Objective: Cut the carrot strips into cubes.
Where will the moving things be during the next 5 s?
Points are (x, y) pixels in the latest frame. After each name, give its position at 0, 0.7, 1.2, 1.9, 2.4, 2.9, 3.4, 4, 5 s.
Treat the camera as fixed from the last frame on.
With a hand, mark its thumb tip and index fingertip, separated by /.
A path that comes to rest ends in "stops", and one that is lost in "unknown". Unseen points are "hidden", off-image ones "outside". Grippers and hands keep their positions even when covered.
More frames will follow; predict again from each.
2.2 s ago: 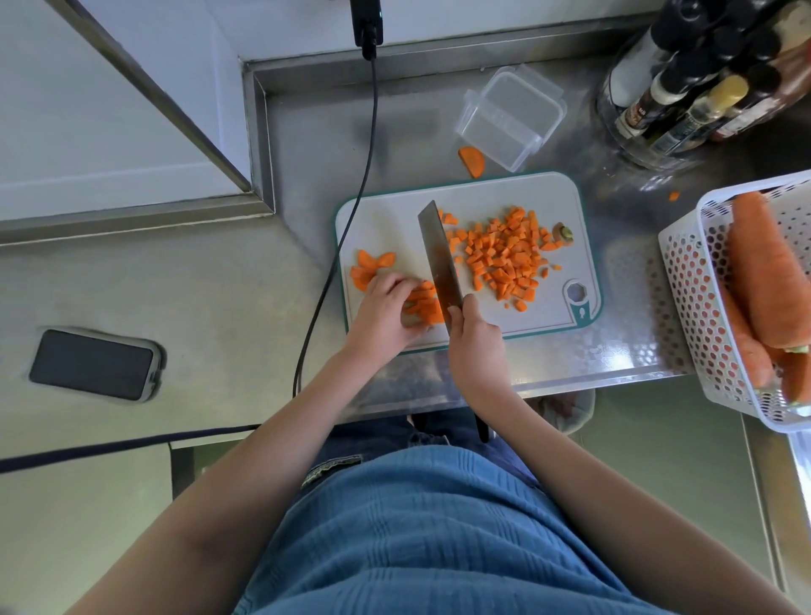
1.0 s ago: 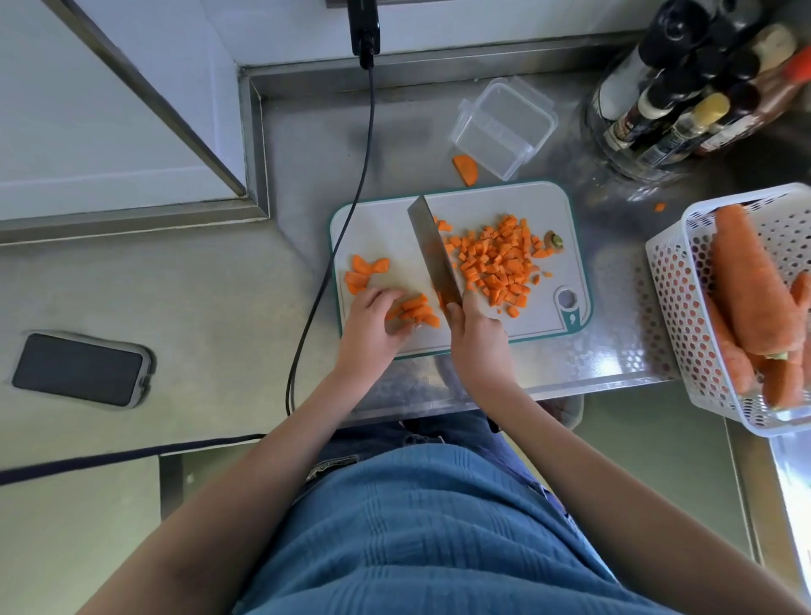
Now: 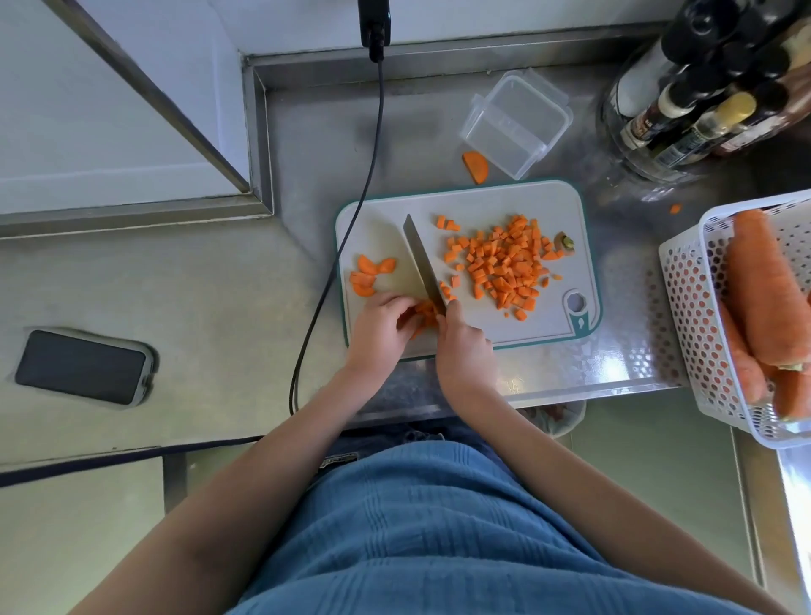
kitchen knife with black handle: (428, 273) (437, 270) (424, 277) (467, 267) (428, 281) (438, 276) (452, 279) (452, 281) (485, 263)
bunch of carrot strips: (422, 313) (424, 313) (422, 314) (424, 316) (421, 321) (421, 317) (431, 316) (434, 319) (449, 303)
pile of diced carrot: (508, 262) (508, 262) (508, 262) (508, 262) (508, 262) (508, 262) (508, 262) (508, 262) (525, 255)
left hand: (421, 316)/(420, 305) (420, 331)/(413, 302) (425, 328)/(417, 306) (426, 332)/(413, 306) (417, 337)/(409, 321) (418, 330)/(416, 322) (409, 334)/(405, 311) (430, 331)/(420, 311) (450, 297)/(449, 291)
right hand: (449, 325)/(450, 317) (451, 312)/(454, 321) (442, 324)/(448, 328) (475, 310)/(478, 321) (439, 323)/(444, 329) (452, 318)/(457, 317) (459, 318)/(460, 330) (459, 319)/(463, 335) (498, 294)/(498, 313)

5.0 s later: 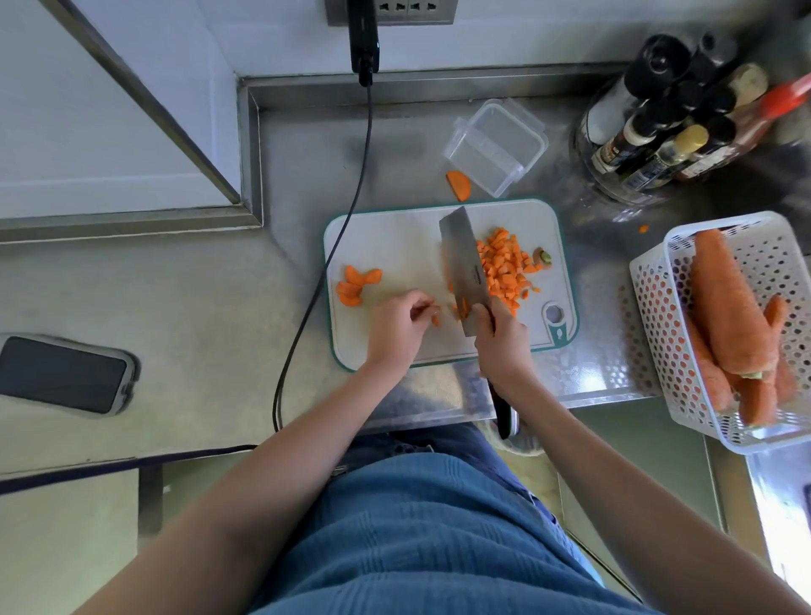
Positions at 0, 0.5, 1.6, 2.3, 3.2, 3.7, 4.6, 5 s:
kitchen knife with black handle: (468, 275) (502, 263) (483, 314) (480, 294) (461, 293) (463, 295) (459, 293) (457, 281)
small bunch of carrot slices: (355, 284) (355, 284) (355, 284) (356, 287) (397, 335) (398, 332) (398, 324) (394, 319)
pile of diced carrot: (506, 268) (471, 281) (507, 268) (497, 271) stops
left hand: (435, 308)/(434, 302) (427, 314)/(452, 278) (478, 279)/(478, 271) (351, 307)/(346, 265) (399, 320)/(386, 287) (362, 302)/(386, 277) (401, 336)/(403, 310) (393, 330)/(394, 321)
right hand: (481, 305)/(481, 323) (514, 277)/(500, 293) (515, 337)/(520, 311) (520, 324)/(533, 306) (496, 321)/(512, 317) (496, 320)/(514, 319) (488, 321)/(507, 323) (470, 314)/(485, 318)

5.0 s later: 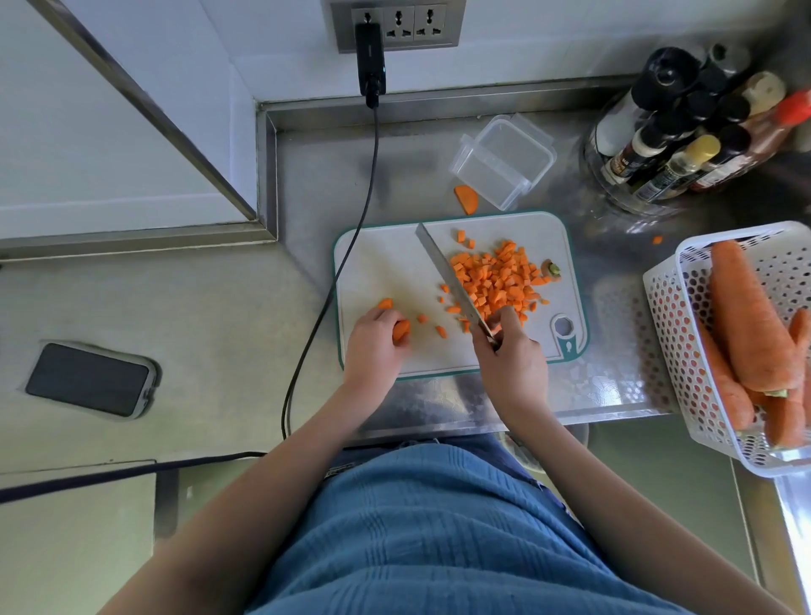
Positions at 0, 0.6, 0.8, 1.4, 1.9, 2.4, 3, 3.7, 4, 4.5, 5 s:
small bunch of carrot slices: (400, 330) (405, 325) (403, 327) (404, 321) (410, 328) (408, 329) (408, 329) (415, 326) (434, 336) stops
left hand: (400, 341)/(401, 332) (395, 329)/(410, 317) (392, 324)/(410, 332) (414, 331)/(402, 314) (397, 333)/(420, 318) (371, 322)/(386, 286) (378, 313)/(384, 301) (420, 341)/(413, 319) (434, 348)/(435, 327) (392, 314)/(399, 307) (415, 322)/(418, 330)
right hand: (474, 326)/(490, 330) (483, 324)/(496, 332) (483, 322)/(497, 329) (470, 322)/(475, 329) (482, 324)/(488, 334) (474, 326)/(474, 334) (476, 327)/(476, 334) (474, 335)/(474, 341) (480, 336)/(481, 343) (481, 334)/(483, 342) (456, 337)/(458, 345)

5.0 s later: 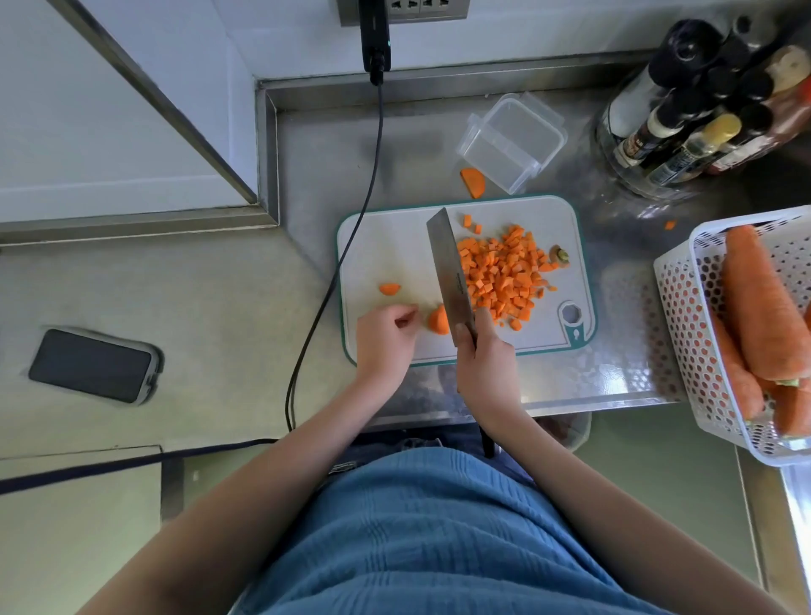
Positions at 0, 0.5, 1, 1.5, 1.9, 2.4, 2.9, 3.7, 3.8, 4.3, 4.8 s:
kitchen knife with black handle: (452, 281) (443, 280) (442, 280) (438, 281) (441, 287) (437, 286) (449, 284) (506, 278) (508, 279) (506, 285) (497, 284)
left hand: (421, 308)/(423, 317) (416, 320)/(441, 316) (426, 313)/(438, 334) (412, 292)/(413, 312) (445, 256)/(427, 289) (439, 263)/(434, 294) (396, 321)/(406, 306) (402, 315)/(454, 291) (411, 310)/(467, 296) (427, 336)/(438, 326) (422, 328)/(425, 284)
right hand: (462, 325)/(464, 332) (452, 325)/(456, 333) (452, 324)/(456, 335) (451, 329)/(452, 337) (450, 330)/(452, 338) (449, 329)/(449, 335) (469, 322)/(470, 332) (516, 310)/(510, 313) (515, 311)/(509, 314) (513, 315)/(507, 319) (504, 315)/(500, 323)

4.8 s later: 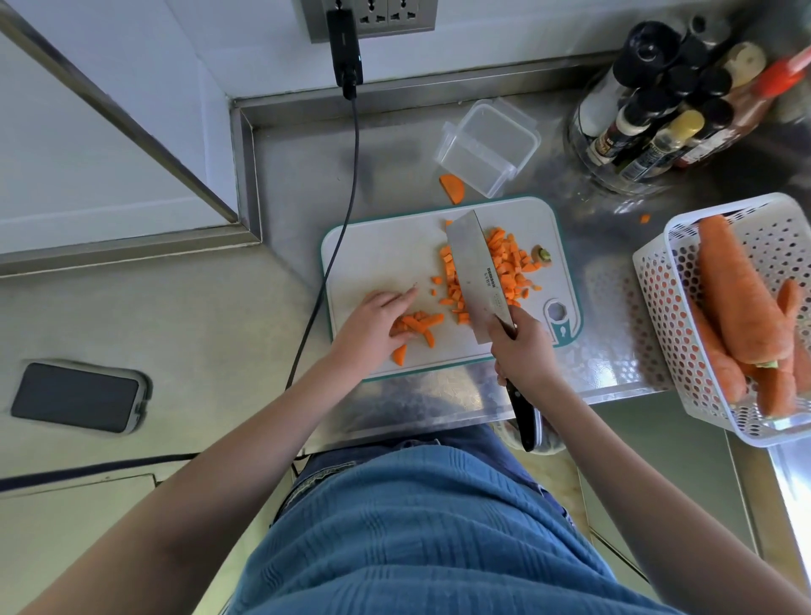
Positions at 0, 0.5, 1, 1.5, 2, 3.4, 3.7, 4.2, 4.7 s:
kitchen knife with black handle: (482, 288) (453, 299) (438, 285) (474, 290) (478, 287) (470, 291) (448, 293) (433, 294) (420, 285)
left hand: (412, 335)/(412, 291) (414, 336)/(416, 310) (402, 331)/(401, 326) (418, 350)/(425, 329) (404, 330)/(396, 322) (403, 329)/(408, 316) (384, 331)/(394, 305) (395, 323)/(402, 310) (406, 337)/(407, 318)
right hand: (491, 317)/(488, 325) (463, 336)/(462, 344) (447, 319)/(446, 332) (482, 325)/(485, 343) (484, 322)/(489, 344) (477, 325)/(478, 345) (460, 330)/(459, 347) (446, 332)/(443, 345) (430, 325)/(432, 333)

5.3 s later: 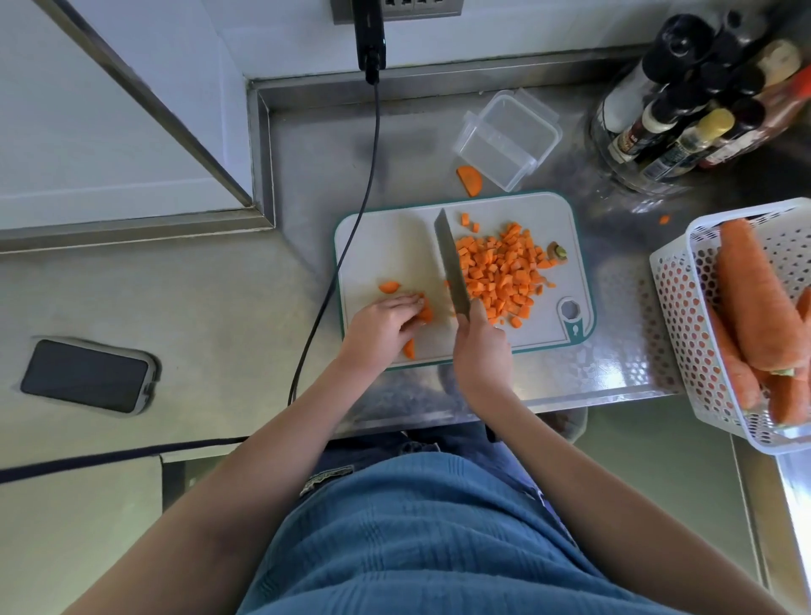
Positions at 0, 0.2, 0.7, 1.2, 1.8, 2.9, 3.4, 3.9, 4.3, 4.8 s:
kitchen knife with black handle: (455, 273) (449, 274) (426, 281) (452, 275) (420, 291) (464, 275) (445, 281) (442, 281) (433, 278) (470, 270)
small bunch of carrot slices: (422, 309) (419, 308) (417, 309) (417, 313) (402, 332) (417, 325) (425, 322) (429, 318) (427, 311) (434, 311)
left hand: (418, 328)/(419, 308) (405, 326)/(405, 304) (399, 339)/(401, 325) (411, 332)/(415, 318) (407, 343)/(386, 343) (424, 339)/(423, 304) (428, 330)/(419, 318) (423, 331)/(421, 314) (424, 330)/(422, 316) (430, 322)/(429, 311)
right hand: (465, 319)/(464, 316) (460, 318)/(459, 325) (436, 322)/(438, 328) (459, 318)/(459, 325) (430, 329)/(433, 344) (469, 315)/(470, 328) (452, 323)/(453, 336) (448, 323)/(448, 331) (447, 323)/(448, 328) (475, 308)/(478, 322)

